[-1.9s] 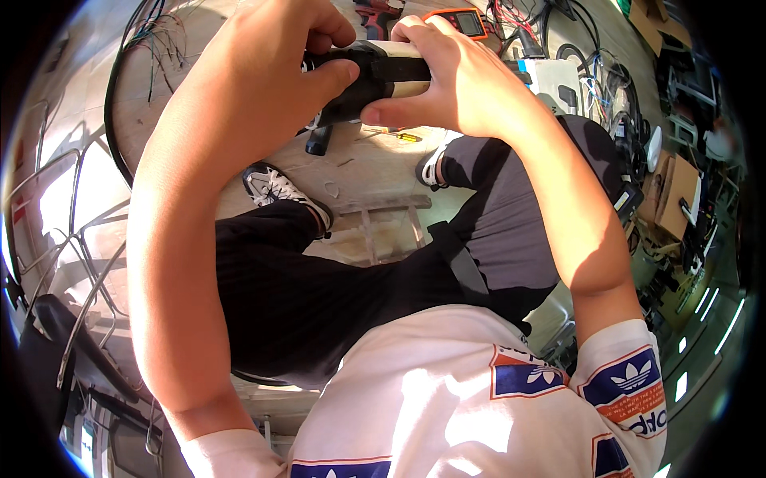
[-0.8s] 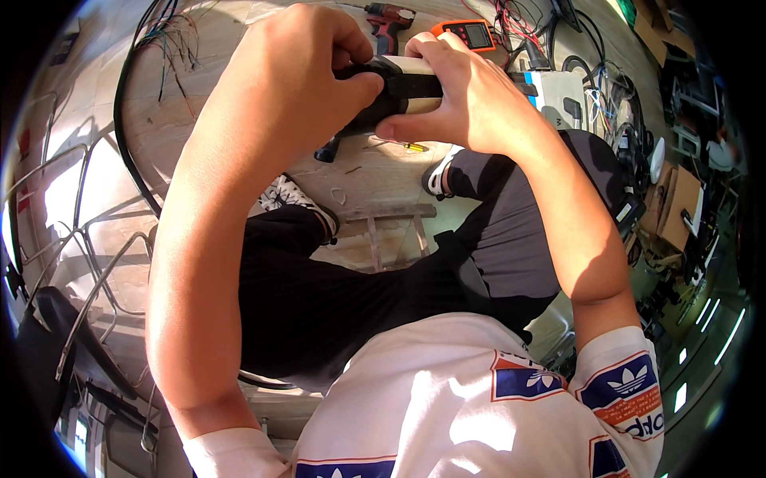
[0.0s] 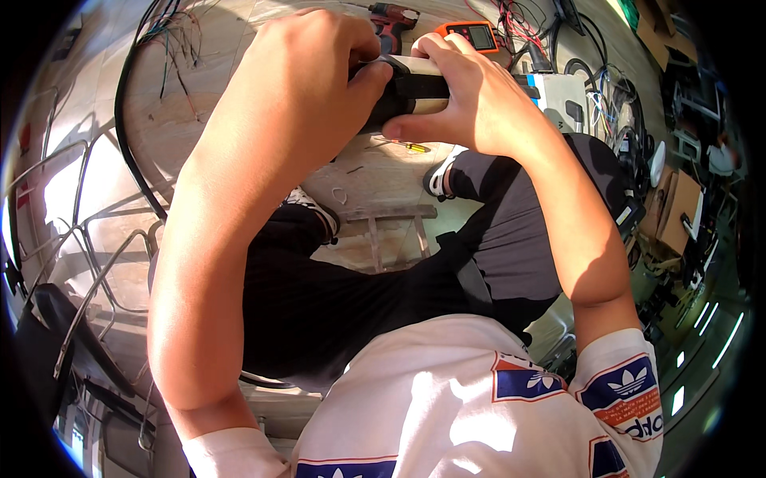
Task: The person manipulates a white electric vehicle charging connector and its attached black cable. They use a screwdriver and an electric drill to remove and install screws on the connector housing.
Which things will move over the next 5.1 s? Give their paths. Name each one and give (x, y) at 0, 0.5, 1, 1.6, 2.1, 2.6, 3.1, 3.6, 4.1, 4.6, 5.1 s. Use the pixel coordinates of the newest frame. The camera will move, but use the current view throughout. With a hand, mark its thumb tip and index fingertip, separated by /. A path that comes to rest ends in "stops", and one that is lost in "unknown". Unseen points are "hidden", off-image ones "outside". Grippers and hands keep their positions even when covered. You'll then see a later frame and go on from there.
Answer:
white EV charging connector with black head and cable: (405, 88) (407, 91) (403, 94) (398, 96) (395, 100) (393, 104) stops
left hand: (381, 71)/(368, 52) (378, 75)/(362, 56) (369, 76)/(361, 61) (365, 70)/(358, 63) (356, 81)/(356, 70) (359, 92)/(349, 75) (355, 89)/(350, 72) (356, 88)/(354, 73) (357, 90)/(351, 75) (350, 100)/(348, 78) (354, 94)/(352, 77)
right hand: (390, 138)/(423, 50) (395, 134)/(425, 55) (393, 137)/(418, 60) (385, 145)/(418, 60) (379, 149)/(417, 61) (379, 152)/(417, 58) (383, 150)/(418, 68) (380, 152)/(417, 69) (382, 153)/(418, 67) (381, 156)/(417, 68) (376, 157)/(417, 67)

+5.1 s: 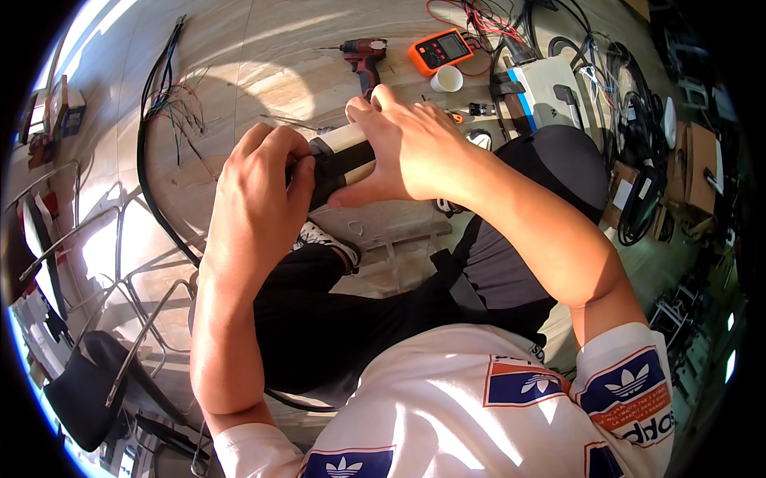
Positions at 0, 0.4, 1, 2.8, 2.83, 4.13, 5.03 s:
white EV charging connector with black head and cable: (340, 161) (337, 161) (338, 164) (342, 169) (342, 169) (395, 155) (422, 102)
long thin metal screwdriver shaft: outside outside outside outside outside outside (386, 16)
left hand: (305, 164)/(299, 151) (302, 164)/(296, 154) (300, 166)/(298, 152) (299, 170)/(298, 160) (298, 170)/(296, 160) (372, 18)/(367, 10) (362, 23)/(364, 20)
right hand: (343, 206)/(367, 113) (340, 207)/(364, 109) (338, 212)/(363, 108) (337, 213)/(357, 111) (337, 212)/(356, 111) (397, 204)/(402, 122) (418, 140)/(419, 85)

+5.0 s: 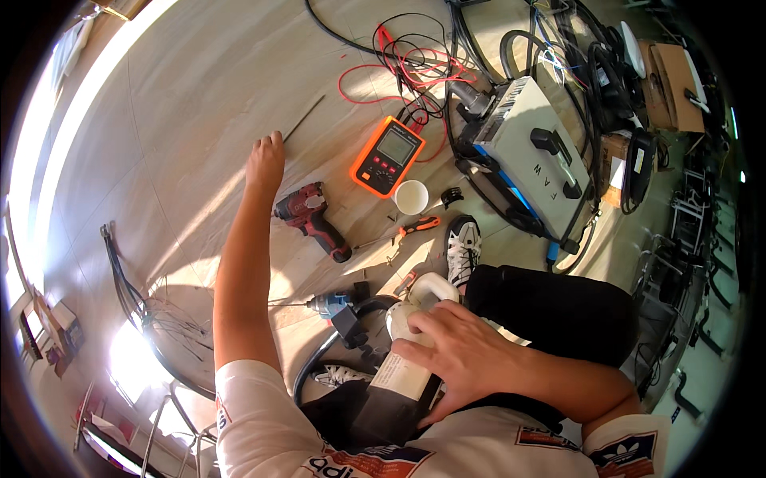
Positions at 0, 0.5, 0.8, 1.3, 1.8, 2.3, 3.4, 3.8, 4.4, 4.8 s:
white EV charging connector with black head and cable: (409, 364) (387, 389) (389, 393) (405, 404) (399, 406) stops
long thin metal screwdriver shaft: (297, 125) (232, 206) outside outside outside stops
left hand: (275, 148)/(275, 142) (220, 234)/(218, 227) outside outside outside outside outside outside outside outside
right hand: (422, 417)/(398, 344) (407, 420)/(384, 350) (407, 423)/(382, 355) (422, 425)/(401, 375) (415, 427)/(400, 377) (415, 430)/(399, 376) (412, 429)/(395, 376) (411, 430)/(393, 376) (411, 431)/(394, 378) (410, 427)/(390, 370)

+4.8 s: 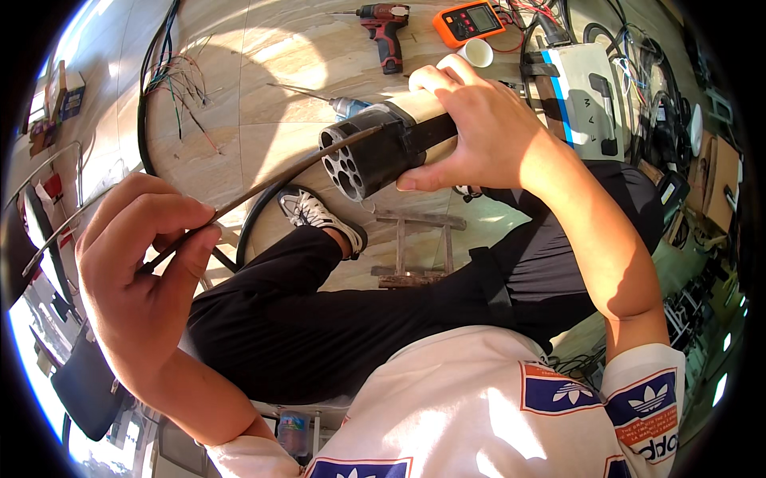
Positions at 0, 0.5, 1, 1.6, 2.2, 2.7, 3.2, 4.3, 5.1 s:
white EV charging connector with black head and cable: (412, 130) (412, 130) (411, 130) (411, 130) (418, 129) (422, 132) (427, 128) (418, 163) (422, 157)
long thin metal screwdriver shaft: (263, 186) (268, 183) (274, 172) (278, 173) (268, 186) (101, 211) (256, 158) (253, 147) (253, 147)
blue cordless drill with long bit: (351, 109) (351, 109) (351, 109) (351, 109) (351, 109) (351, 109) (351, 109) (347, 109) (306, 116)
left hand: (211, 231)/(195, 217) (216, 213)/(197, 210) (215, 201)/(200, 204) (216, 213)/(199, 209) (227, 214)/(207, 212) (102, 257)/(100, 260) (259, 170)/(253, 171) (302, 85)/(307, 94) (308, 108)/(295, 121)
right hand: (406, 185)/(427, 84) (407, 183)/(428, 82) (406, 182)/(428, 82) (405, 182)/(433, 88) (412, 178)/(433, 88) (441, 177)/(429, 87) (448, 192)/(425, 81) (424, 238)/(427, 116) (437, 221)/(435, 112)

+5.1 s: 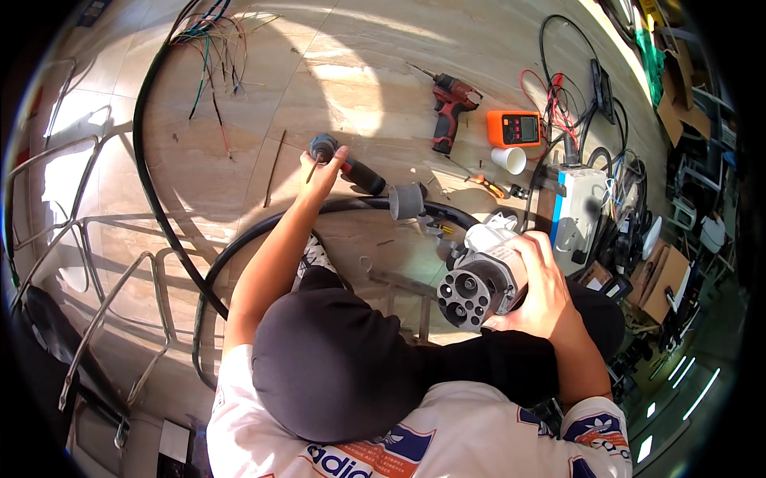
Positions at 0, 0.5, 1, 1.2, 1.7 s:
white EV charging connector with black head and cable: (491, 272) (494, 255) (483, 233) (474, 250) (478, 252)
blue cordless drill with long bit: (335, 155) (298, 117) (55, 250) (143, 404) (155, 356)
left hand: (347, 152)/(322, 156) (308, 133)/(309, 138) (119, 284)/(94, 231) (198, 387)/(151, 361) (202, 377)/(165, 349)
right hand: (487, 323)/(514, 242) (483, 298)/(509, 225) (467, 273)/(498, 198) (463, 289)/(496, 212) (466, 286)/(500, 230)

